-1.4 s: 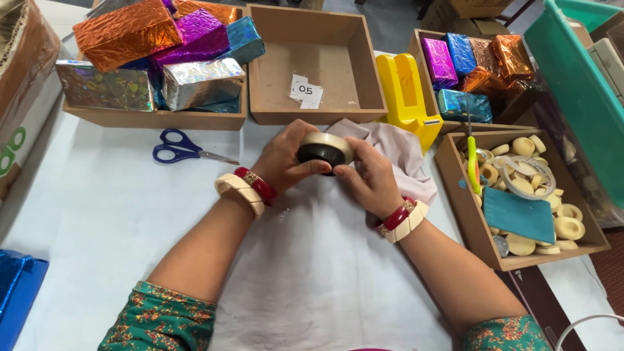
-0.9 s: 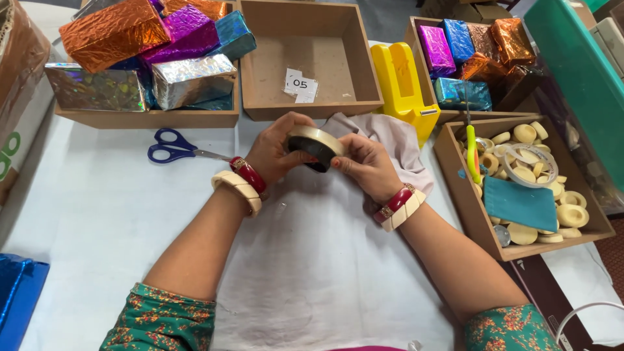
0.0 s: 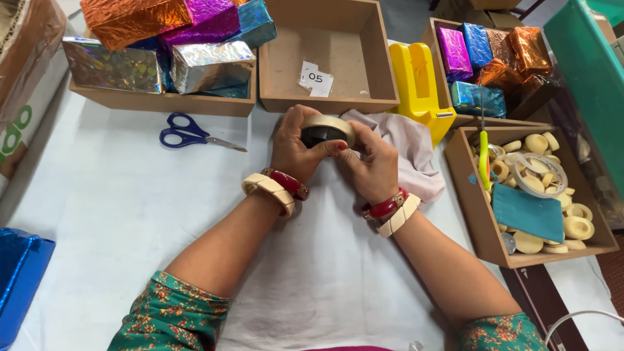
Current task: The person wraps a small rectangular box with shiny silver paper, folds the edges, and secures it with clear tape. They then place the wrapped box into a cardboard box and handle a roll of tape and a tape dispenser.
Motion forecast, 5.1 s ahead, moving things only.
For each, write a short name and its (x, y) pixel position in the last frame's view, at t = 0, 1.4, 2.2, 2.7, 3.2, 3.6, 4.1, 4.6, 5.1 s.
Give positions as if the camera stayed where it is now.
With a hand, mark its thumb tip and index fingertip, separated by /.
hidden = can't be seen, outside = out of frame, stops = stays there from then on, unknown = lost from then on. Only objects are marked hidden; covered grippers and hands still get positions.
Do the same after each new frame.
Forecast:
roll of clear tape: (328, 128) (333, 130) (328, 129) (318, 127) (319, 133) (322, 149) (317, 148) stops
black plastic tape dispenser hub: (323, 137) (333, 138) (322, 137) (318, 133) (315, 142) (315, 156) (312, 153) (316, 152) (308, 159)
left hand: (345, 143)/(316, 121) (342, 143)/(334, 121) (331, 142)/(322, 123) (317, 112)/(309, 104) (320, 119)/(313, 109) (322, 111)/(304, 125) (314, 99)/(308, 111) (316, 100)/(306, 115) (311, 105)/(308, 118)
right hand: (336, 149)/(345, 124) (338, 144)/(342, 121) (337, 144)/(337, 132) (354, 133)/(341, 120) (347, 142)/(333, 130) (310, 173)/(322, 151) (306, 168)/(322, 155) (308, 165)/(326, 156) (319, 164)/(327, 155)

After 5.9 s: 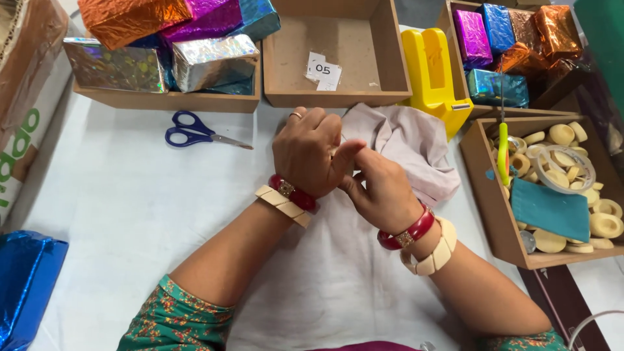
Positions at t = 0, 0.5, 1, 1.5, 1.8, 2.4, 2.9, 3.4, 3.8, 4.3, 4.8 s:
roll of clear tape: (336, 154) (336, 159) (336, 165) (358, 125) (350, 132) (354, 132) (359, 144) (350, 163) (348, 169) (354, 151) (362, 176)
black plastic tape dispenser hub: hidden hidden (332, 169) (359, 122) (350, 134) (354, 134) (358, 154) (351, 166) (349, 171) (351, 161) (356, 157)
left hand: (366, 138)/(331, 141) (353, 125)/(332, 141) (338, 126)/(339, 129) (340, 126)/(337, 108) (332, 118)/(337, 106) (332, 120)/(341, 117) (351, 140)/(342, 124) (344, 143)/(340, 133) (341, 153)/(340, 141) (348, 150)/(345, 142) (376, 180)/(362, 141)
right hand: (341, 180)/(344, 156) (338, 175)/(340, 150) (347, 163)/(338, 155) (345, 166)/(355, 141) (376, 141)/(385, 111) (362, 146)/(367, 126) (370, 139)/(374, 122) (360, 146)/(363, 125) (361, 150)/(357, 135) (363, 154)/(367, 139) (356, 178)/(362, 167)

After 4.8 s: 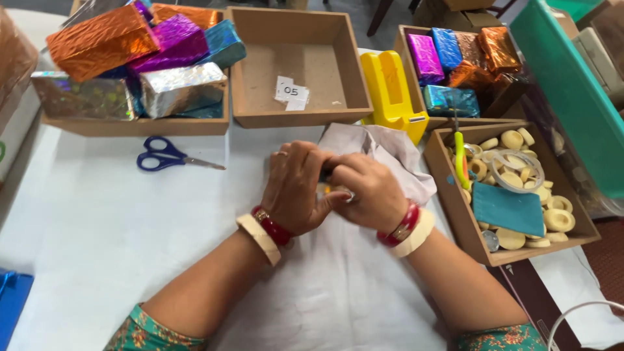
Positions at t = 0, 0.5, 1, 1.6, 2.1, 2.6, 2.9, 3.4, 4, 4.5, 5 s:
roll of clear tape: (333, 189) (335, 194) (330, 195) (324, 198) (303, 166) (311, 166) (298, 167) (317, 173) (316, 173) (313, 178) (316, 180)
black plastic tape dispenser hub: (327, 172) (320, 171) (318, 168) (327, 188) (313, 167) (313, 183) (322, 180) (371, 144) (377, 155) (330, 179) (321, 179)
left hand: (347, 192)/(330, 156) (348, 179)/(311, 166) (349, 171)/(312, 162) (329, 159)/(312, 163) (287, 147)/(312, 121) (301, 151)/(333, 137) (286, 144)/(319, 134) (292, 141)/(323, 128) (300, 143)/(318, 130) (306, 144)/(326, 139) (301, 137)/(323, 141)
right hand: (329, 192)/(333, 181) (319, 191)/(321, 177) (322, 191)/(326, 159) (317, 204)/(324, 179) (306, 203)/(320, 170) (310, 206)/(312, 162) (313, 205)/(323, 174) (397, 156)/(382, 116) (382, 154)/(383, 125) (333, 166)/(336, 149) (325, 156)/(333, 131)

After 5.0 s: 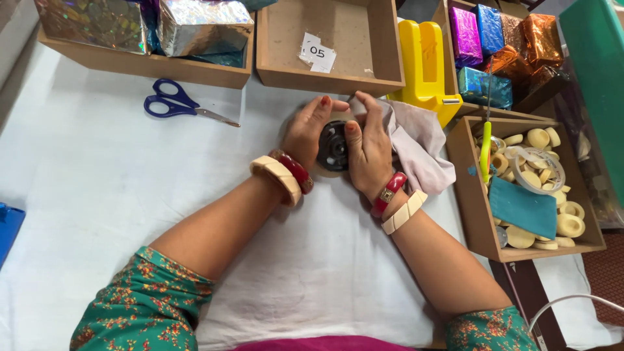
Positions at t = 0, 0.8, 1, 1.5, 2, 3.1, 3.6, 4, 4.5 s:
roll of clear tape: (332, 146) (344, 137) (350, 141) (345, 143) (338, 133) (332, 121) (332, 126) (331, 123) (339, 118)
black plastic tape dispenser hub: (337, 146) (336, 154) (339, 159) (333, 164) (331, 142) (327, 129) (325, 136) (325, 132) (337, 127)
left hand: (324, 99)/(344, 108) (334, 110)/(326, 121) (342, 116)/(333, 126) (353, 113)/(332, 128) (334, 89)/(326, 109) (328, 75)/(313, 89) (340, 81)/(320, 93) (331, 80)/(320, 90) (333, 124)/(326, 98)
right hand: (349, 121)/(358, 97) (352, 142)/(335, 132) (346, 149)/(343, 143) (332, 153)/(330, 145) (335, 155)/(342, 120) (326, 137)/(343, 124) (322, 143)/(344, 138) (330, 140)/(350, 131) (376, 127)/(366, 104)

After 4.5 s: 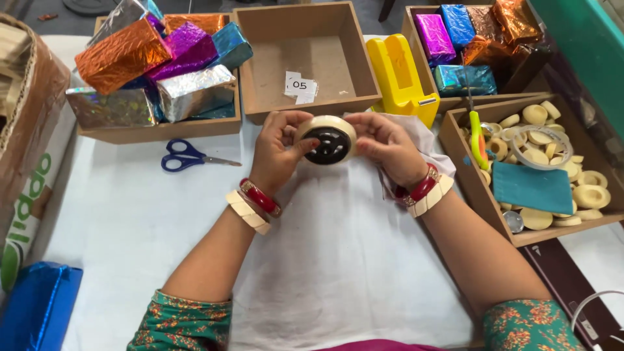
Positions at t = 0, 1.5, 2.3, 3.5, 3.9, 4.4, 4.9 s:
black plastic tape dispenser hub: (326, 145) (324, 139) (323, 138) (319, 135) (321, 139) (323, 139) (330, 146)
left hand: (321, 144)/(310, 122) (340, 164)/(331, 163) (340, 164)/(331, 161) (342, 163)/(333, 138) (341, 162)/(329, 134) (344, 161)/(330, 134) (341, 156)/(321, 136)
right hand: (361, 139)/(350, 119) (348, 156)/(352, 153) (349, 155)/(350, 150) (349, 151)/(352, 148) (401, 123)/(397, 122) (349, 151)/(348, 143) (370, 137)/(368, 130)

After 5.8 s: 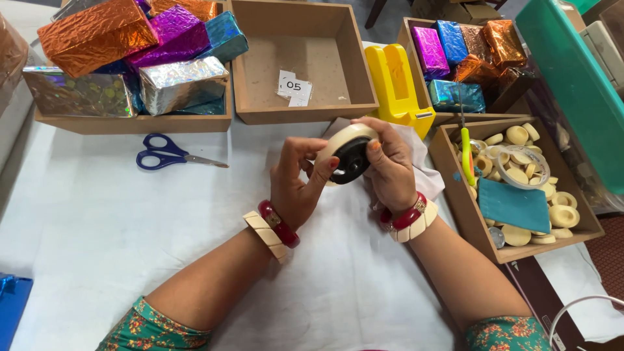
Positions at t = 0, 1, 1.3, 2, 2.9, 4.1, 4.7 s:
roll of clear tape: (345, 150) (352, 168) (353, 165) (358, 161) (348, 178) (367, 169) (352, 184)
black plastic tape dispenser hub: (350, 161) (347, 178) (347, 177) (358, 170) (348, 167) (367, 178) (355, 192)
left hand: (335, 160)/(324, 147) (338, 170)/(333, 167) (335, 171)/(339, 163) (337, 176)/(351, 156) (341, 183)/(328, 146) (350, 183)/(361, 168) (346, 189)/(361, 167)
right hand: (373, 142)/(356, 126) (359, 173)/(349, 162) (364, 169)/(352, 159) (381, 155)/(371, 142) (364, 146)/(355, 159) (386, 126)/(377, 148) (368, 146)/(359, 147)

